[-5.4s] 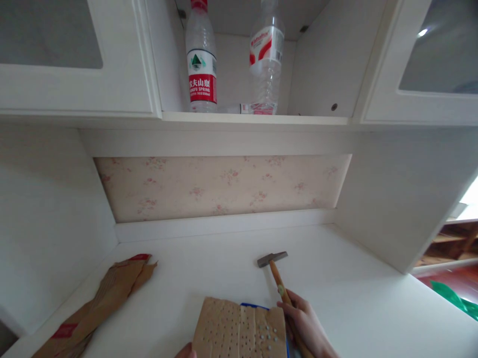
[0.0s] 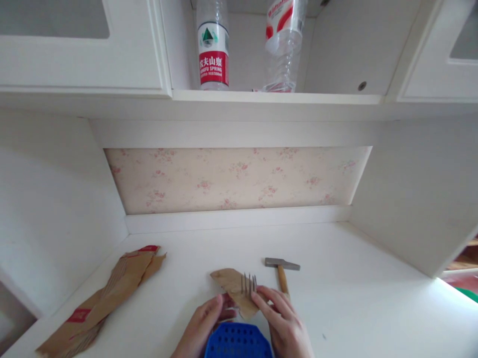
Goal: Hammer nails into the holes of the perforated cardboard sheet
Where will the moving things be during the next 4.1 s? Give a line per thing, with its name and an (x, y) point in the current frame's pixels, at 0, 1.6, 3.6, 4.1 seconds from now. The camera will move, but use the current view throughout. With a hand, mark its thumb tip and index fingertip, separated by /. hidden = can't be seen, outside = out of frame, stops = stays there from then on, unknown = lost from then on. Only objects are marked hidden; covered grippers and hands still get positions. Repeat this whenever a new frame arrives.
perforated cardboard sheet with nails: (235, 290) (242, 285) (229, 273) (238, 280)
left hand: (223, 294)/(237, 299) (231, 303)/(240, 297) (221, 294)/(219, 287) (228, 297)/(224, 279)
right hand: (269, 312)/(251, 296) (249, 317)/(242, 309) (257, 298)/(250, 295) (262, 300)/(257, 295)

